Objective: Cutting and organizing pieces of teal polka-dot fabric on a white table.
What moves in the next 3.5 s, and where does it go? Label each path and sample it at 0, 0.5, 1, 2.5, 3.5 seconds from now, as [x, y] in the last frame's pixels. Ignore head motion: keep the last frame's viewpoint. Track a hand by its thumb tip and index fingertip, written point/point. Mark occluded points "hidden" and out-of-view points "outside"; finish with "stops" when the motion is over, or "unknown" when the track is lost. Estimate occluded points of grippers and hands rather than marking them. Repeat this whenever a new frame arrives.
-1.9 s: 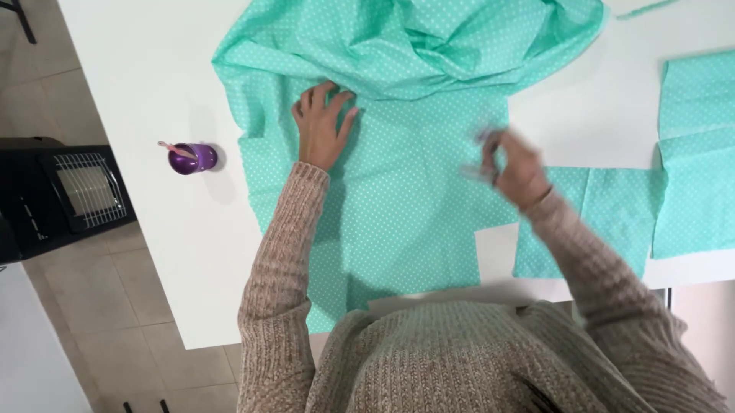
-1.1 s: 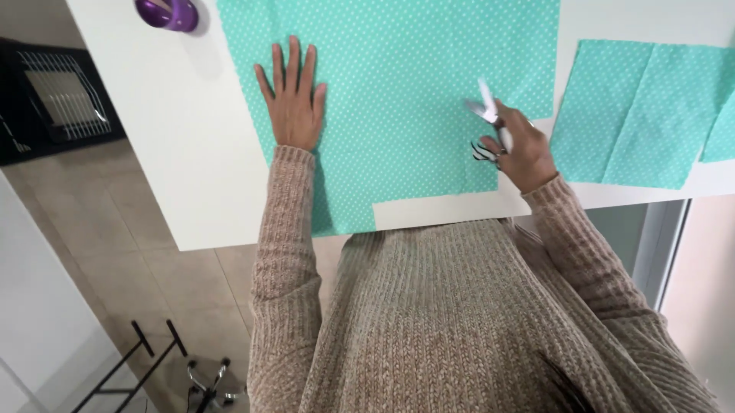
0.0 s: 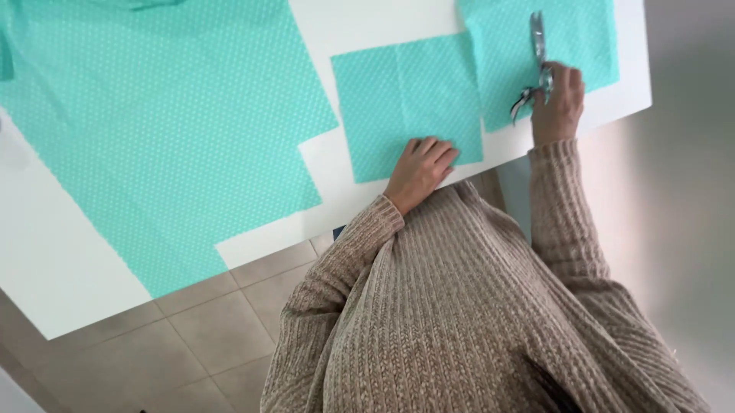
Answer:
metal scissors with striped ribbon: [541, 60] [533, 96] stops
small teal polka-dot fabric square: [408, 106] [415, 104] [397, 117] [224, 196] [223, 198]
left hand: [452, 163]/[457, 147] [472, 153]/[470, 152] [427, 174]/[426, 168] [166, 244]/[143, 228] [153, 234]/[144, 220]
right hand: [541, 86]/[545, 63] [498, 156]/[501, 158] [444, 111]/[450, 110] [265, 203]/[275, 192] [251, 188]/[255, 176]

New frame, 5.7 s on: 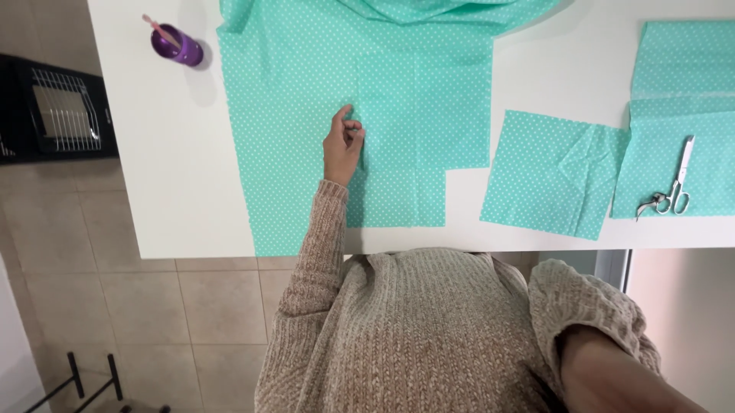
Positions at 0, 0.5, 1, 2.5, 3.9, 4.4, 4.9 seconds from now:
small teal polka-dot fabric square: [421, 112] [418, 110] [415, 111] [405, 116] [560, 157] [568, 155] [553, 164]
left hand: [360, 132]/[348, 106] [358, 131]/[346, 106] [366, 135]/[351, 108] [378, 136]/[365, 128] [521, 142]/[516, 125] [528, 152]/[521, 125] [510, 152]/[504, 129]
right hand: [659, 369]/[666, 369] [678, 351]/[683, 360] [529, 60]/[534, 53] [463, 150]/[458, 143] [629, 125]/[631, 118] [657, 140]/[680, 124] [704, 126]/[713, 126]

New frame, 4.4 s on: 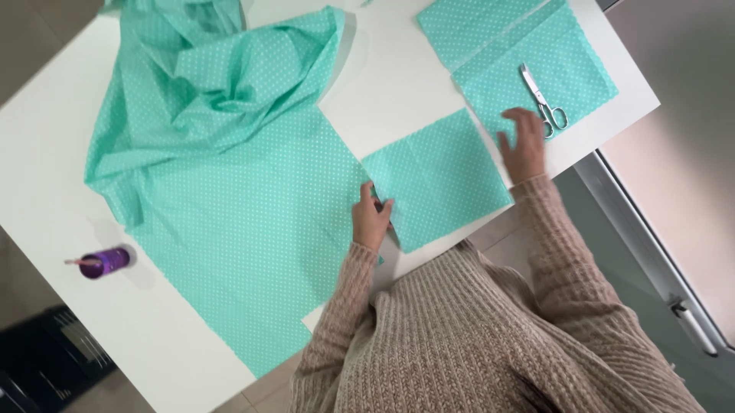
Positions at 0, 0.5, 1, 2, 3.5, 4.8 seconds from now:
metal scissors with striped ribbon: [541, 103] [541, 103] [517, 143] [548, 119] [549, 130] [625, 147]
small teal polka-dot fabric square: [436, 180] [435, 190] [423, 217] stops
teal polka-dot fabric panel: [473, 23] [473, 23] [466, 40] [476, 31] [469, 29] [531, 140]
left hand: [394, 202]/[375, 183] [383, 207]/[368, 190] [461, 96]/[462, 79] [472, 91]/[468, 79] [455, 71]/[456, 67] [500, 202]/[503, 199]
right hand: [498, 131]/[501, 113] [551, 82]/[558, 78] [518, 141]/[526, 127] [542, 93]/[528, 98] [537, 108]/[528, 112] [591, 150]/[602, 142]

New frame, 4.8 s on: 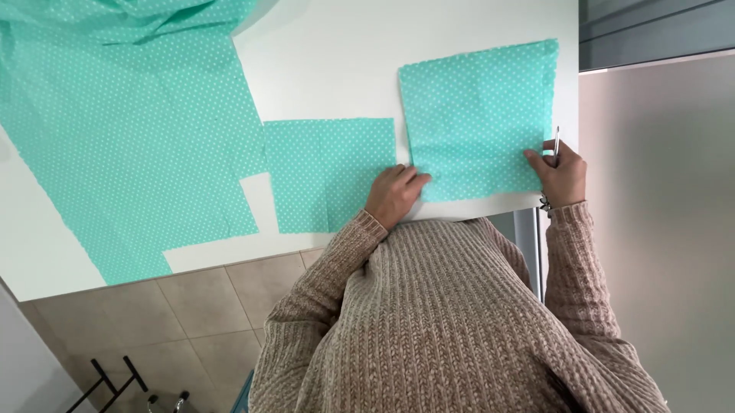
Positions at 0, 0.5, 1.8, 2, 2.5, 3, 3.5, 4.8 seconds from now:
metal scissors with striped ribbon: [556, 163] [562, 134] [570, 70] [580, 81] [610, 113] [601, 84] [564, 83] [570, 116]
teal polka-dot fabric panel: [478, 124] [472, 123] [479, 111] [481, 99] [515, 118] [483, 142] [471, 122] [469, 113]
left hand: [422, 178]/[426, 176] [405, 150]/[411, 145] [433, 129]/[435, 93] [455, 130]/[474, 118] [459, 155]/[460, 147] [416, 111]/[414, 93] [418, 106]/[407, 95] [408, 131]/[394, 110]
right hand: [526, 155]/[540, 150] [534, 129]/[538, 119] [539, 67]/[543, 51] [483, 108]/[469, 100] [582, 110]/[586, 99] [569, 100]/[576, 88] [535, 92]/[545, 83] [538, 119]/[544, 111]

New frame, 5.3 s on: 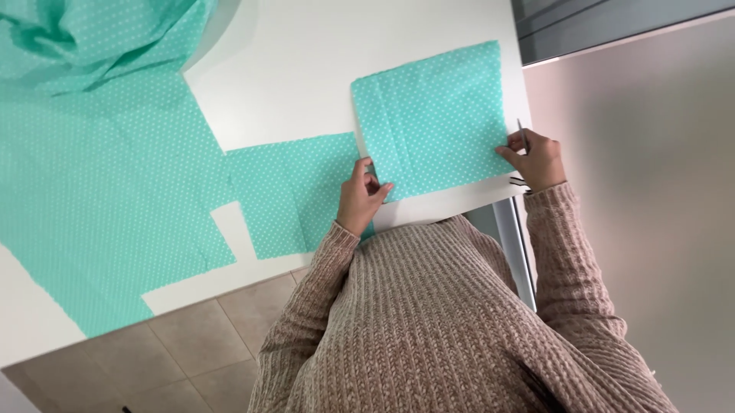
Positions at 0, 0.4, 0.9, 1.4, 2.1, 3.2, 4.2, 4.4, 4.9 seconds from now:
metal scissors with striped ribbon: [526, 146] [525, 146] [525, 143] [526, 70] [552, 28] [455, 214] [420, 225] stops
teal polka-dot fabric panel: [434, 122] [433, 121] [435, 121] [436, 125] [439, 77] hidden hidden hidden hidden
larger creased teal polka-dot fabric square: hidden hidden hidden hidden [429, 93] [439, 118] stops
left hand: [390, 184]/[372, 161] [392, 186]/[374, 161] [389, 184]/[372, 158] [372, 113]/[360, 76] [388, 104]/[380, 77] [394, 213]/[404, 190] [392, 203]/[389, 189] [398, 189]/[399, 189] [398, 192]/[399, 194]
right hand: [499, 153]/[508, 145] [501, 151]/[509, 145] [502, 151]/[511, 146] [501, 87]/[511, 63] [516, 33]/[522, 20] [451, 223]/[440, 223] [412, 245]/[411, 232] [409, 244]/[410, 234] [407, 241]/[409, 235]

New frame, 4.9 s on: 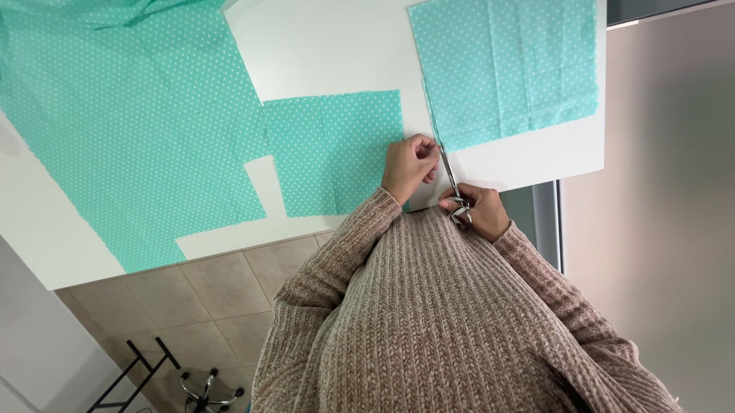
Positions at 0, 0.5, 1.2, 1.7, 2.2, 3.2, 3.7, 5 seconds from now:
metal scissors with striped ribbon: [455, 188] [457, 188] [454, 178] [454, 177] [452, 171] [449, 151] [446, 142] [443, 129]
larger creased teal polka-dot fabric square: [508, 67] [509, 65] [508, 63] [505, 60] [505, 62] [498, 61] [490, 61] [490, 67]
right hand: [440, 206]/[442, 200] [442, 205]/[447, 205] [443, 195]/[447, 199] [443, 197]/[449, 201] [439, 187]/[451, 199] [435, 166]/[449, 183] [434, 160]/[448, 175] [431, 146]/[445, 161]

